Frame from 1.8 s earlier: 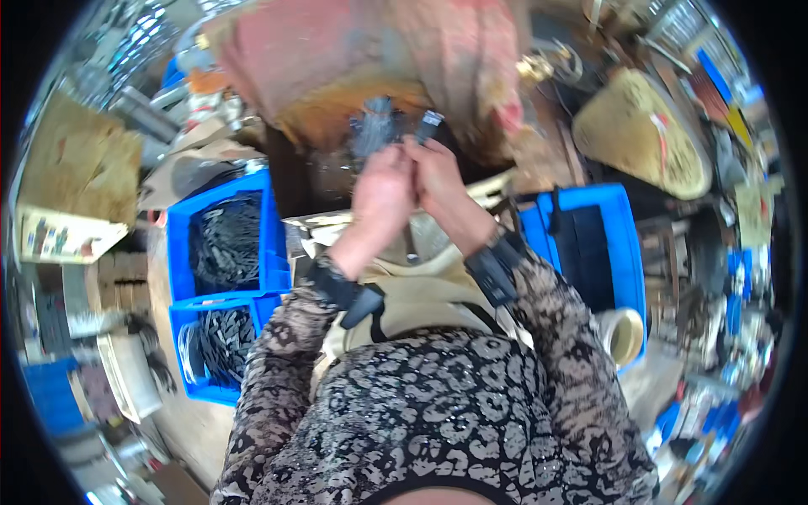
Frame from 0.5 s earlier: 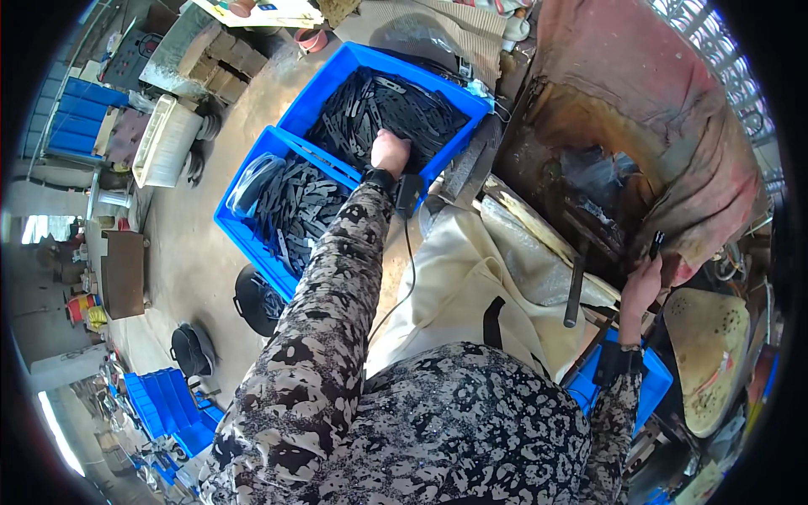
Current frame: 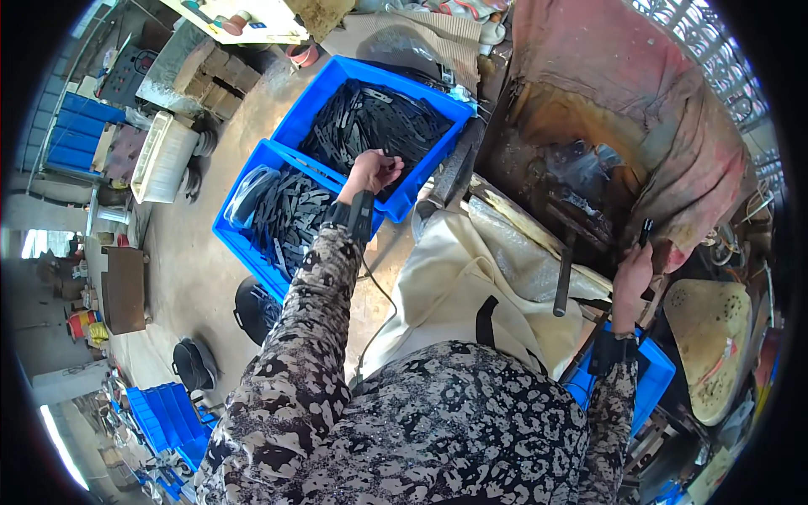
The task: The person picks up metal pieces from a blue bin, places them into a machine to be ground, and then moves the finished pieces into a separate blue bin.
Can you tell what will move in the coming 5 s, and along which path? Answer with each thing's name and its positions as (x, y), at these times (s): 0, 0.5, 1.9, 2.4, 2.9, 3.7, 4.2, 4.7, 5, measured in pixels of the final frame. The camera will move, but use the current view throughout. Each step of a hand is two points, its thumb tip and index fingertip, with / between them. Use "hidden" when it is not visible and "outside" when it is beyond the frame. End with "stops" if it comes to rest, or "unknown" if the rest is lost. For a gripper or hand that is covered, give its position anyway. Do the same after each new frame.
bundle of dark metal blades: (644, 236) (631, 231) (630, 233) (629, 235) (627, 236) (623, 235) stops
single dark metal blade: (383, 162) (376, 143) (539, 130) (575, 161) (572, 201) (569, 204) (576, 206) (576, 206) hidden
hinged metal grinding fixture with lever handle: (574, 225) (574, 225) (574, 225) (574, 225) (574, 225) (574, 225) (574, 225) (582, 234) (610, 216)
left hand: (390, 162)/(388, 154) (380, 146)/(381, 142) (530, 144)/(530, 146) (549, 166)/(554, 163) (544, 187)/(565, 194) (543, 190)/(562, 198) (535, 183)/(546, 184) (539, 283)/(561, 290) (605, 213)/(626, 198)
right hand: (636, 247)/(640, 242) (624, 242)/(629, 241) (623, 245)/(627, 246) (623, 247)/(628, 246) (621, 250)/(625, 250) (617, 252)/(618, 253) (615, 252)/(617, 250) unknown

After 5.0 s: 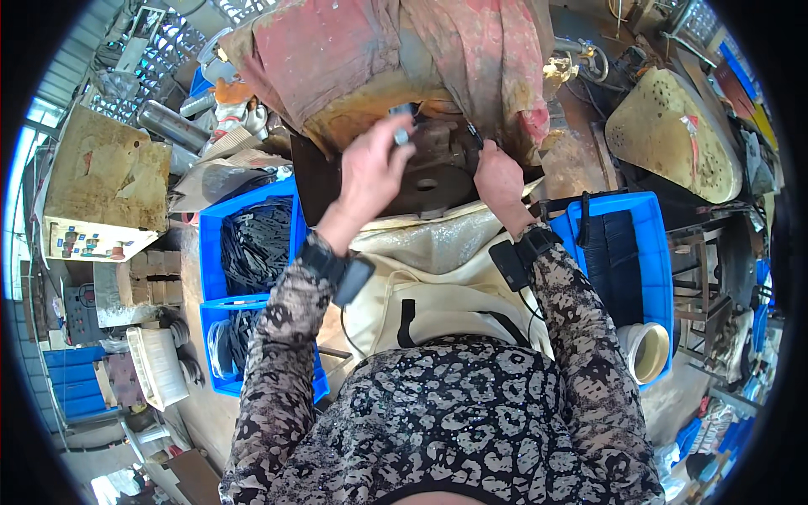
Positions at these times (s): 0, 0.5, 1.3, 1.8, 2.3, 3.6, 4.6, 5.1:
bundle of dark metal blades: (477, 138) (474, 138) (461, 128) (585, 209) (583, 199) (584, 200) (560, 208) (563, 217)
hinged metal grinding fixture with lever handle: (423, 149) (406, 129) stops
left hand: (411, 153)/(409, 125) (383, 65)/(372, 43) (370, 168)/(367, 148) (382, 168)/(380, 161) (382, 169)/(380, 167) (388, 161)/(389, 154) (562, 195)/(563, 201) (569, 204)/(566, 209)
right hand: (483, 156)/(487, 155) (483, 161)/(484, 157) (462, 145)/(468, 131) (597, 206)/(595, 204) (583, 205)/(586, 206) (583, 201)/(577, 199) (556, 233)/(575, 211) (558, 244)/(576, 218)

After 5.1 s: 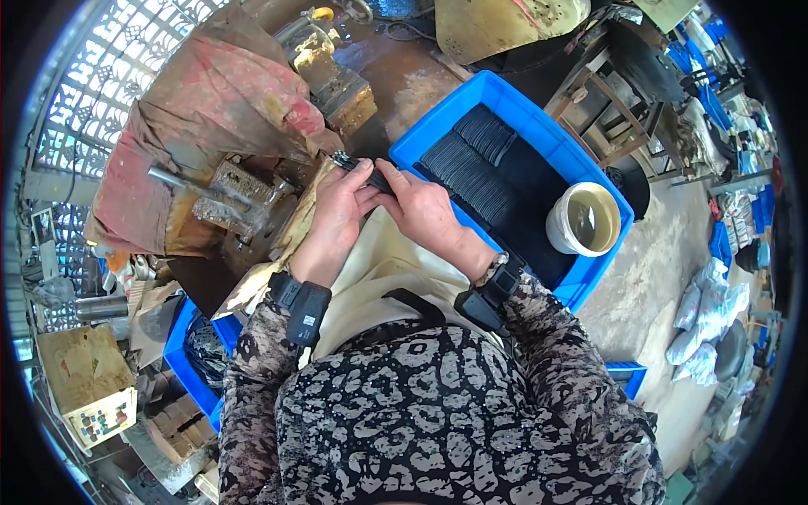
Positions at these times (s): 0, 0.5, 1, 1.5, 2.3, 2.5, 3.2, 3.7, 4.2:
bundle of dark metal blades: (370, 175) (334, 180) (282, 244) (294, 247) (297, 254) (300, 254) (300, 257) (300, 255) (307, 253)
left hand: (362, 162)/(368, 166) (311, 167)/(317, 163) (265, 237)/(271, 229) (275, 244)/(280, 233) (278, 254)/(281, 238) (280, 253)/(284, 237) (282, 257)/(284, 242) (283, 254)/(285, 241) (287, 250)/(290, 238)
right hand: (385, 200)/(385, 165) (443, 150)/(445, 146) (491, 155)/(499, 143) (501, 152)/(508, 139) (507, 157)/(508, 154) (506, 151)/(506, 150) (499, 156)/(504, 162) (491, 165)/(504, 166) (491, 165)/(504, 167)

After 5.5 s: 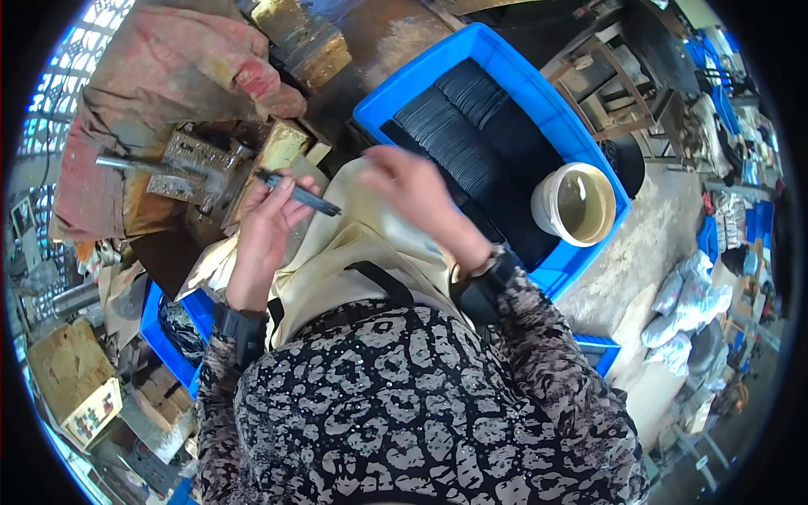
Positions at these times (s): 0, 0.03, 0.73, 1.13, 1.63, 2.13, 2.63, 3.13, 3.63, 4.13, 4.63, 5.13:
bundle of dark metal blades: (299, 193) (304, 189) (320, 186) (283, 223) (284, 222) (284, 226) (282, 227) (294, 208) (327, 185) (312, 200) (281, 225) (287, 221)
left hand: (282, 182)/(288, 173) (287, 178)/(293, 169) (306, 173)/(313, 169) (266, 209)/(273, 207) (268, 210)/(276, 207) (267, 214)/(274, 210) (267, 217)/(273, 212) (281, 196)/(287, 189) (317, 174)/(320, 168) (300, 189)/(305, 185) (263, 215)/(267, 214) (270, 211)/(275, 209)
right hand: (370, 179)/(375, 156) (358, 187)/(362, 162) (362, 190)/(368, 167) (499, 151)/(509, 157) (501, 150)/(512, 154) (504, 150)/(513, 150) (509, 142)/(521, 136) (391, 157)/(393, 138) (345, 213)/(349, 180) (362, 199)/(367, 177) (509, 127)/(526, 126) (509, 134)/(526, 129)

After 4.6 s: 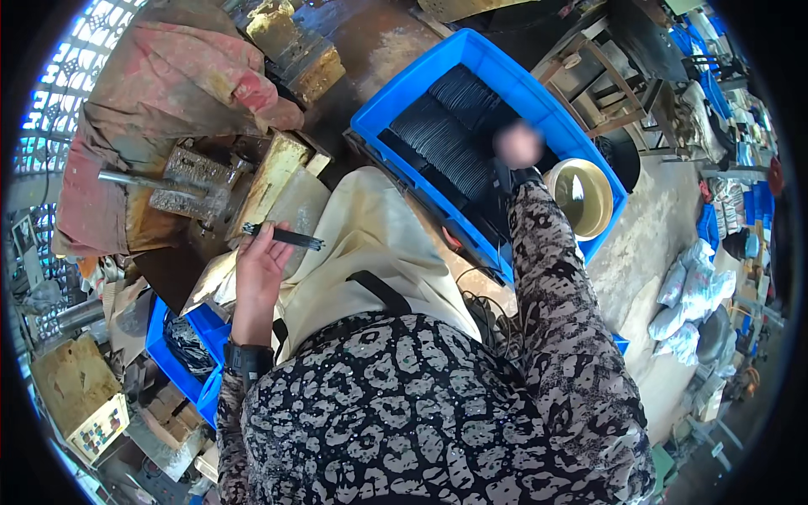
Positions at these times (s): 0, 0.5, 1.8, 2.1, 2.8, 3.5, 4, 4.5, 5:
bundle of dark metal blades: (284, 236) (290, 232) (284, 236) (283, 237) (290, 235) (289, 230) (315, 196) (530, 143) (576, 198)
left hand: (265, 227)/(270, 225) (272, 222)/(277, 220) (266, 228)/(272, 222) (265, 229)/(271, 224) (272, 225)/(277, 219) (271, 222)/(277, 217) (300, 184)/(306, 178) (284, 163)/(296, 149) (219, 181)/(216, 174)
right hand: (504, 130)/(520, 127) (503, 136)/(520, 130) (523, 124)/(525, 123) (523, 124)/(529, 125) (503, 157)/(516, 158) (503, 159)/(516, 159) (390, 185)/(388, 162) (540, 173)/(547, 163) (584, 203)/(588, 210)

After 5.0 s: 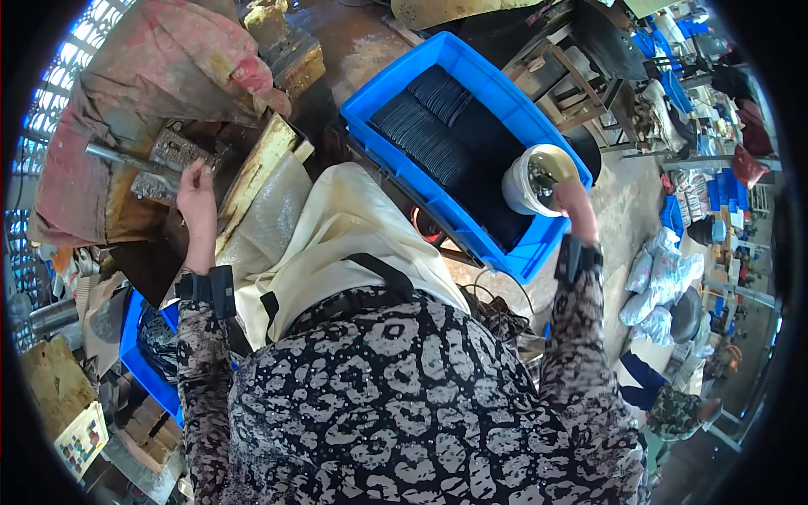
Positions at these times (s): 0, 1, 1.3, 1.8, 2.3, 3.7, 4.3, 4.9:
bundle of dark metal blades: (545, 186) (472, 123) hidden hidden hidden hidden hidden hidden
left hand: (205, 168)/(202, 162) (210, 181)/(209, 175) (210, 182)/(209, 178) (211, 184)/(213, 179) (212, 184)/(213, 179) (227, 175)/(226, 172) (175, 255)/(168, 247) (163, 250)/(150, 241)
right hand: (553, 190)/(557, 196) (459, 127)/(467, 128) (456, 121)/(468, 128) (453, 133)/(472, 129) (453, 134)/(474, 124) (419, 64)/(428, 56) (99, 137)/(115, 104) (106, 141)/(119, 117)

